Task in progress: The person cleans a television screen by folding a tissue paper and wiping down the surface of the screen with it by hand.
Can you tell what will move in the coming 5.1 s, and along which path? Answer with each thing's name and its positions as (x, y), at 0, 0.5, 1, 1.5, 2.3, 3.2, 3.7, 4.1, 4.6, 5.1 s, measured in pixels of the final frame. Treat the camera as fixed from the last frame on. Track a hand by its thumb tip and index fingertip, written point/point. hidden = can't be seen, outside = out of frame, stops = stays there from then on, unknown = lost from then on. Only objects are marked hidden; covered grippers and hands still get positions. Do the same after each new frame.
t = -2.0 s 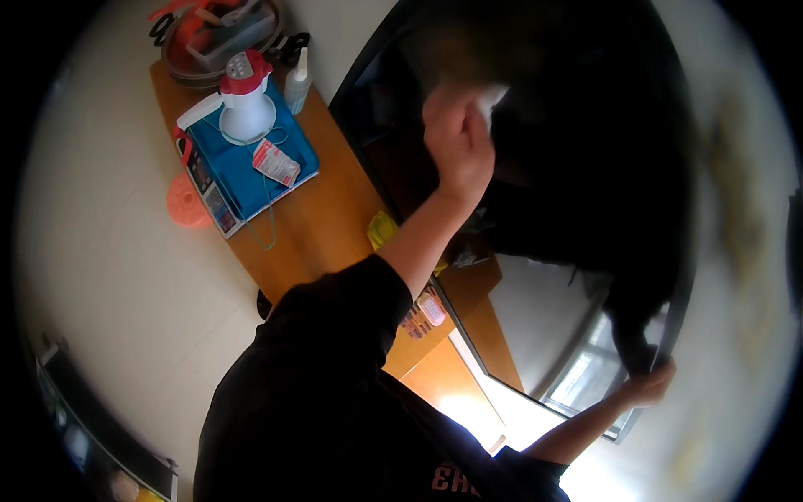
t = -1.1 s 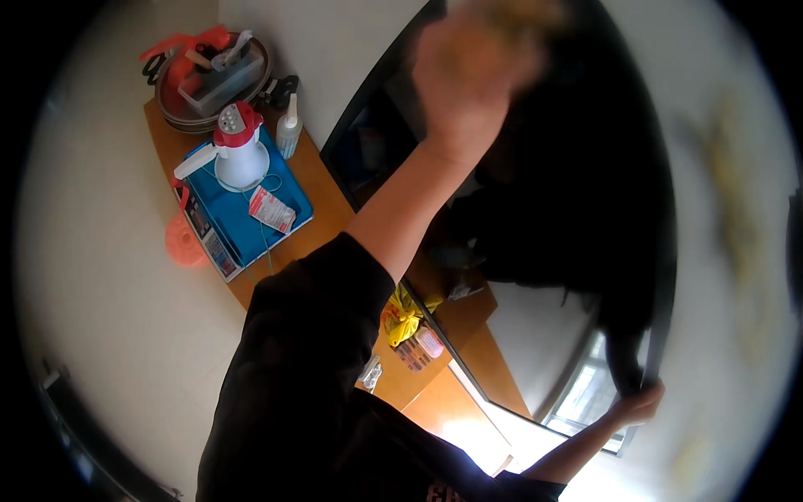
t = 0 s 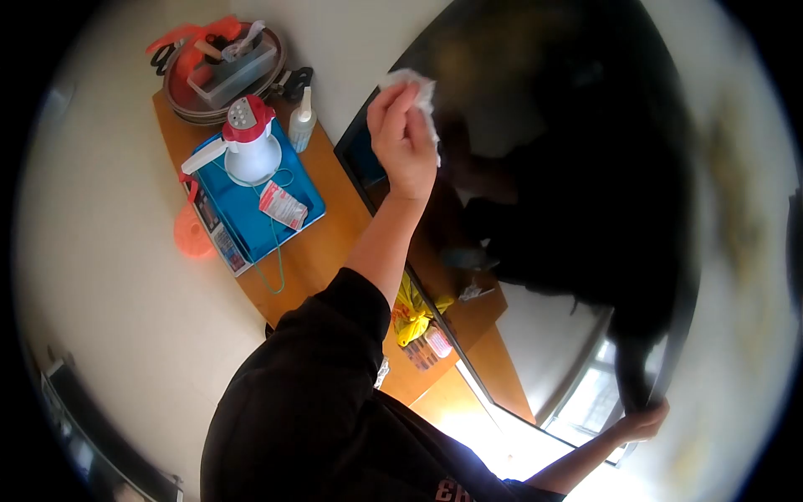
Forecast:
white tissue paper: (423, 100) (443, 115) (394, 150) (377, 185) (427, 81) (440, 77) (514, 89) (375, 194) (559, 224) (389, 209)
left hand: (411, 105)/(414, 85) (424, 111)/(431, 96) (385, 146)/(382, 133) (365, 175)/(363, 169) (436, 108)/(433, 88) (435, 90)/(426, 71) (504, 74)/(515, 56) (365, 183)/(360, 176) (542, 236)/(559, 239) (389, 217)/(381, 207)

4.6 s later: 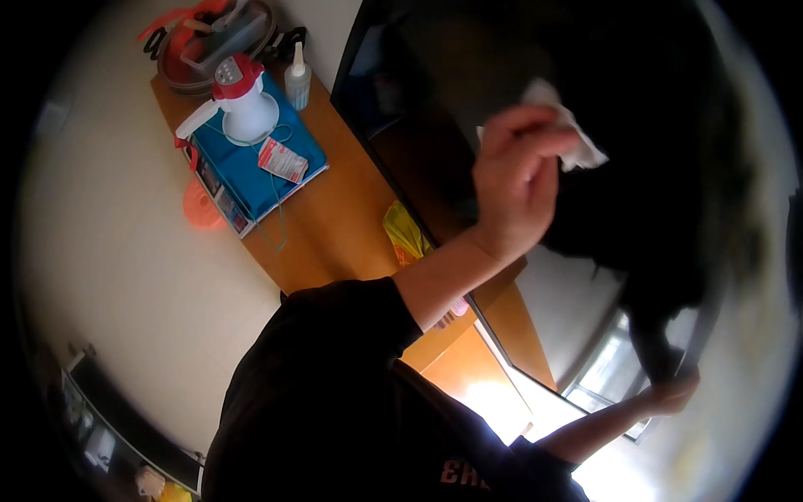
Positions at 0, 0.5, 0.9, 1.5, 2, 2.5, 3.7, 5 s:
white tissue paper: (565, 125) (389, 151) (445, 118) (417, 178) (504, 186) (466, 191) (462, 345) (656, 252)
left hand: (546, 143)/(566, 142) (389, 160)/(380, 149) (450, 136)/(446, 122) (420, 184)/(416, 176) (510, 203)/(505, 185) (468, 204)/(467, 191) (472, 334)/(475, 325) (737, 116)/(732, 103)
right hand: (692, 372)/(693, 364) (693, 370)/(698, 371) (693, 370)/(694, 358) (700, 376)/(697, 360) (691, 363)/(691, 349) (692, 369)/(689, 353) (594, 396)/(609, 395) (614, 248)/(659, 253)

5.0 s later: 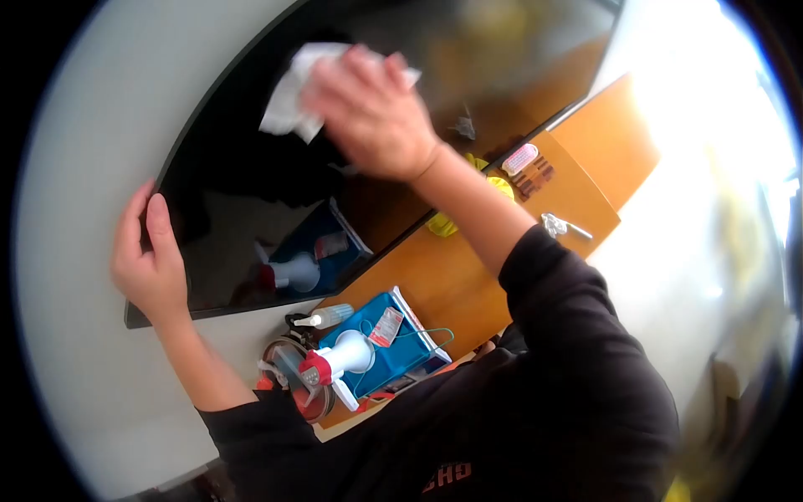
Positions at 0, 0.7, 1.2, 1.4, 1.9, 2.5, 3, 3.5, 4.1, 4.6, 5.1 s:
white tissue paper: (314, 85) (463, 41) (459, 97) (482, 116) (429, 162) (412, 199) (411, 203) (393, 206) (386, 220) (264, 253) (226, 244)
left hand: (152, 197)/(149, 184) (144, 192)/(141, 181) (140, 193)/(129, 180) (142, 190)/(132, 182) (143, 191)/(133, 181) (149, 185)/(138, 175) (151, 183)/(141, 175) (154, 184)/(143, 176) (163, 181)/(157, 177) (165, 183)/(157, 178) (153, 182)/(155, 178)
right hand: (339, 120)/(303, 101) (449, 82)/(469, 44) (431, 119)/(474, 97) (480, 111)/(504, 103) (426, 162)/(451, 156) (450, 186)/(445, 192) (424, 196)/(431, 187) (401, 192)/(407, 186) (392, 207)/(398, 204) (283, 264)/(278, 255) (238, 274)/(207, 275)

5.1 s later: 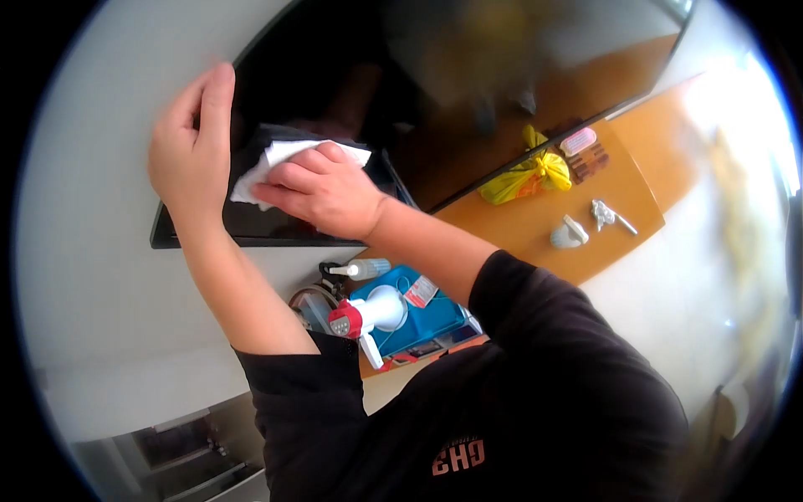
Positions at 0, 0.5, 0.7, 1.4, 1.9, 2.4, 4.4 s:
white tissue paper: (286, 161) (296, 78) (233, 179) (217, 202) (424, 118) (437, 157) hidden
left hand: (223, 68)/(220, 74) (120, 119)/(183, 80) (114, 128)/(178, 87) (113, 137)/(168, 91) (139, 137)/(173, 88) (144, 142)/(162, 93) unknown
right hand: (293, 196)/(258, 192) (297, 123)/(264, 103) (262, 202)/(239, 205) (232, 245)/(209, 240) (440, 135)/(431, 129) (436, 177)/(428, 173) unknown

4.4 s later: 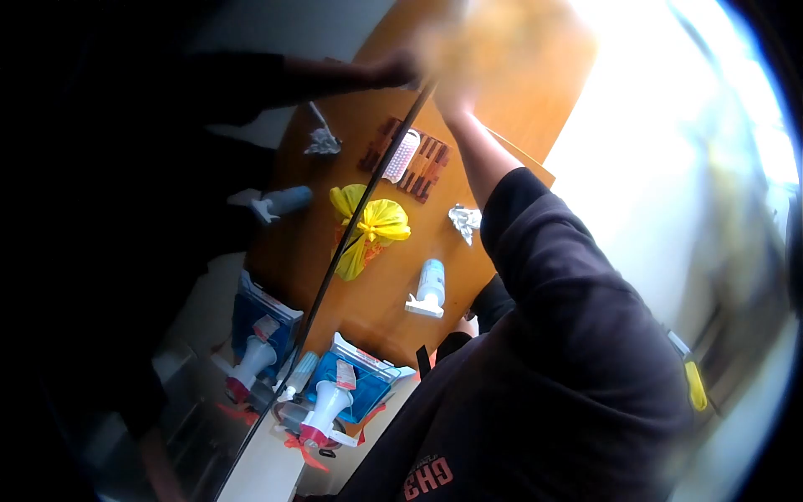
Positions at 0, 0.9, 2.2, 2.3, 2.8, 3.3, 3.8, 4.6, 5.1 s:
white tissue paper: hidden (340, 258) (286, 370) (283, 372) (250, 455) (264, 492) (275, 488) outside outside

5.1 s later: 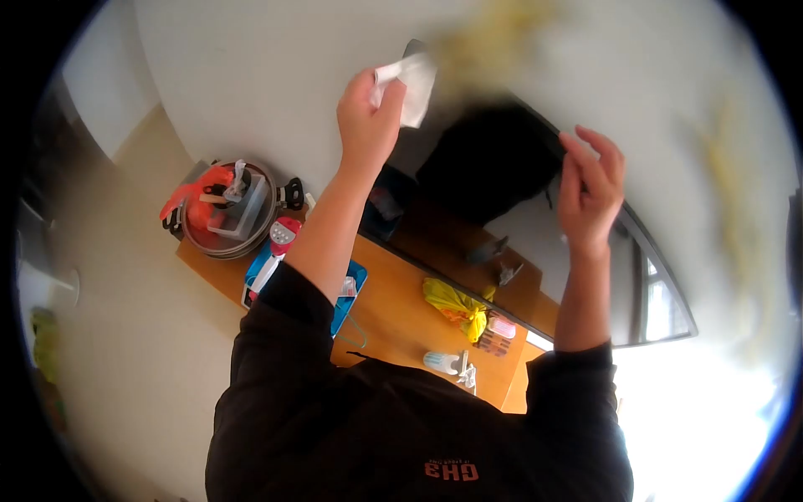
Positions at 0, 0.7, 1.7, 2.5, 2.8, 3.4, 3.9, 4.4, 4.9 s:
white tissue paper: (409, 88) (414, 64) (401, 113) (385, 142) (413, 64) (381, 152) (418, 64) (381, 152) (410, 87)
left hand: (397, 82)/(393, 75) (421, 61)/(415, 54) (395, 111)/(391, 107) (380, 134)/(376, 131) (409, 60)/(404, 54) (379, 146)/(375, 145) (412, 54)/(407, 53) (377, 149)/(373, 148) (402, 87)/(400, 84)
right hand: (571, 159)/(562, 139) (551, 144)/(550, 119) stops

